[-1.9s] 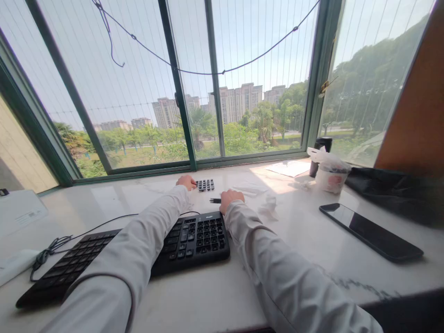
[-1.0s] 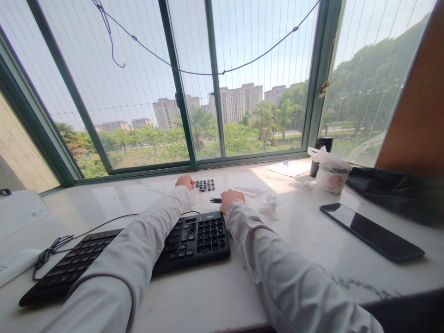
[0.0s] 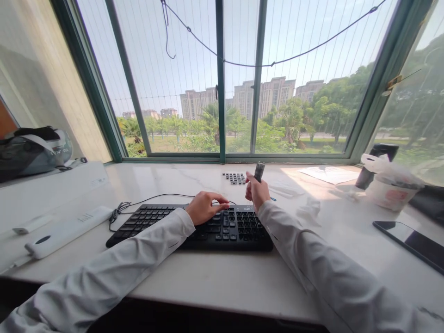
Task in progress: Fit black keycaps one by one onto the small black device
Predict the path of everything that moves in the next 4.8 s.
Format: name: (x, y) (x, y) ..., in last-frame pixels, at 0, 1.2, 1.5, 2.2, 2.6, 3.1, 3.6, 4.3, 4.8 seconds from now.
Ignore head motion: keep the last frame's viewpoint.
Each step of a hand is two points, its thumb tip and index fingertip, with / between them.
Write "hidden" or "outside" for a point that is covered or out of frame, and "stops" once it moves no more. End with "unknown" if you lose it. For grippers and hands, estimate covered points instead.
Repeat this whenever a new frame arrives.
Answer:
black keycap puller tool: (258, 176) (250, 191) (249, 190) (247, 191) (246, 189) (245, 192) (243, 195) (241, 197) (240, 197)
left hand: (231, 206)/(230, 204) (234, 217)/(231, 218) (234, 221)/(233, 221) (229, 216)/(228, 217) (225, 220)/(229, 222) (236, 227)/(232, 222) stops
right hand: (247, 171)/(243, 183) (238, 186)/(240, 197) (236, 187)/(239, 198) (233, 188)/(237, 200) (232, 184)/(240, 200) unknown

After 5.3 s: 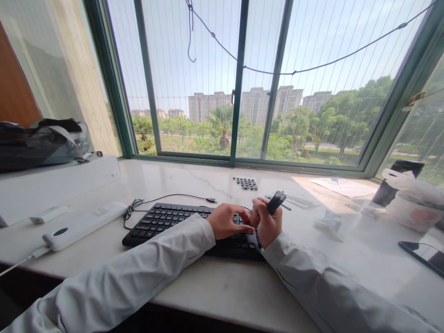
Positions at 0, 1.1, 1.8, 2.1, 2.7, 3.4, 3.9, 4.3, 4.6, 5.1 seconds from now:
black keycap puller tool: (273, 204) (256, 200) (256, 200) (257, 200) (258, 201) (257, 202) (258, 201) (269, 188) (262, 196) (253, 200)
black keycap: hidden (238, 199) (239, 195) (239, 193) (239, 193) (235, 187) (234, 190) (235, 193) (235, 197) (239, 204)
left hand: (254, 231)/(249, 225) (240, 203)/(241, 196) (240, 201)/(240, 194) (244, 197)/(238, 191) (244, 197)/(239, 191) (241, 191)/(231, 188) (241, 194)/(236, 188) (240, 197)/(237, 192) (240, 202)/(238, 196) (243, 209)/(242, 203)
right hand: (256, 196)/(263, 214) (249, 200)/(248, 197) (251, 200)/(250, 195) (251, 199)/(252, 195) (252, 200)/(251, 196) (252, 202)/(251, 197) (251, 201)/(251, 196) (263, 189)/(265, 187) (256, 198)/(257, 200) (242, 204)/(244, 206)

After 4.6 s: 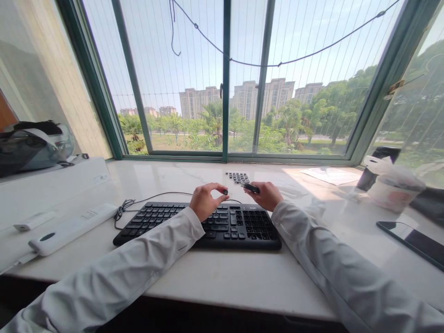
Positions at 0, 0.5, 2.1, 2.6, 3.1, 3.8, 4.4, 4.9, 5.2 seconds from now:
black keycap puller tool: (253, 189) (243, 193) (243, 196) (243, 196) (243, 196) (255, 180) (246, 181) (244, 183) (240, 184)
black keycap: (225, 191) (229, 198) (229, 177) (229, 176) (229, 176) hidden hidden hidden hidden
left hand: (230, 196)/(228, 190) (233, 203)/(232, 197) (230, 179)/(229, 178) (230, 179)/(230, 179) (230, 180)/(230, 178) (231, 191)/(227, 192) (232, 203)/(233, 202) (228, 207)/(229, 206) (226, 210)/(227, 209)
right hand: (247, 191)/(248, 193) (233, 198)/(235, 200) (250, 198)/(249, 196) (250, 199)/(249, 196) (249, 199)/(248, 196) (247, 179)/(245, 183) (235, 177)/(237, 184) (232, 182)/(234, 187) (228, 183)/(231, 189)

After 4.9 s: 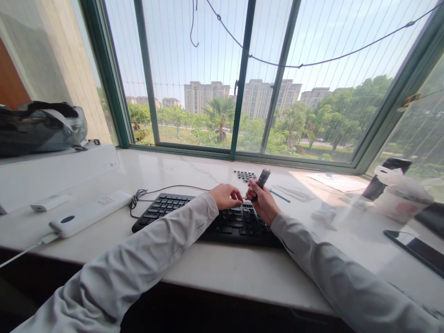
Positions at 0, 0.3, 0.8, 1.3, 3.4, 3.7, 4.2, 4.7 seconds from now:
black keycap puller tool: (261, 182) (257, 183) (257, 185) (260, 183) (255, 185) (254, 187) (253, 192) (254, 197)
left hand: (241, 205)/(242, 203) (240, 207)/(240, 206) (239, 206)/(238, 206) (240, 202)/(239, 203) (247, 211)/(242, 207) (246, 211)/(241, 208) (245, 211)/(240, 207) (243, 190)/(242, 188)
right hand: (250, 180)/(250, 186) (246, 181)/(247, 187) (246, 182)/(245, 189) (250, 180)/(250, 186) (244, 182)/(249, 194) (244, 184)/(247, 196) (240, 189)/(247, 201) (250, 198)/(247, 193)

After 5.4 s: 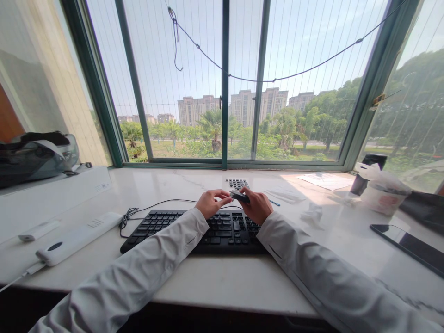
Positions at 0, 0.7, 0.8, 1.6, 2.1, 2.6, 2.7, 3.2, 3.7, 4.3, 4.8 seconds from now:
black keycap puller tool: (241, 197) (243, 195) (243, 196) (246, 201) (245, 202) (245, 204) (245, 203) (245, 204) (245, 203) (257, 186) (249, 192)
black keycap: (231, 197) (232, 199) (232, 201) (222, 180) (226, 180) (226, 181) (226, 181) (226, 182) hidden hidden hidden
left hand: (233, 200)/(231, 198) (235, 204)/(233, 198) (234, 204)/(232, 198) (224, 181)/(223, 180) (227, 182)/(226, 181) (227, 183)/(226, 181) (227, 183)/(226, 181) (228, 183)/(226, 181) (226, 180)/(226, 178) (238, 204)/(236, 204) (236, 213)/(232, 217)
right hand: (238, 199)/(238, 197) (233, 197)/(236, 202) (234, 197)/(236, 202) (253, 203)/(252, 202) (252, 205)/(251, 203) (252, 206)/(250, 204) (252, 207)/(250, 204) (252, 207)/(249, 204) (251, 206)/(250, 203) (247, 182)/(248, 194) (240, 186)/(241, 197)

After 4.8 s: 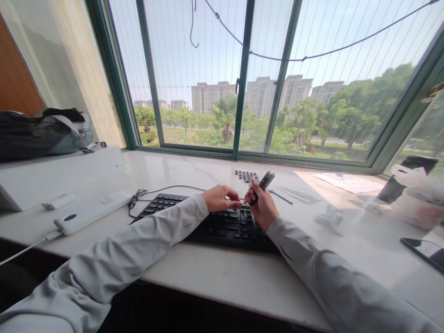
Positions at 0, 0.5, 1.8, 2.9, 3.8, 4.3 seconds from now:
black keycap puller tool: (262, 186) (260, 186) (255, 189) (253, 193) (250, 196) (277, 192)
left hand: (244, 207)/(239, 210) (244, 210)/(240, 213) (237, 214)/(238, 217) (243, 225)/(240, 214) (242, 223)/(240, 212) (247, 217)/(245, 211)
right hand: (252, 179)/(252, 191) (247, 181)/(252, 194) (244, 184)/(245, 196) (240, 187)/(244, 203) (237, 192)/(241, 208) (260, 181)/(262, 200)

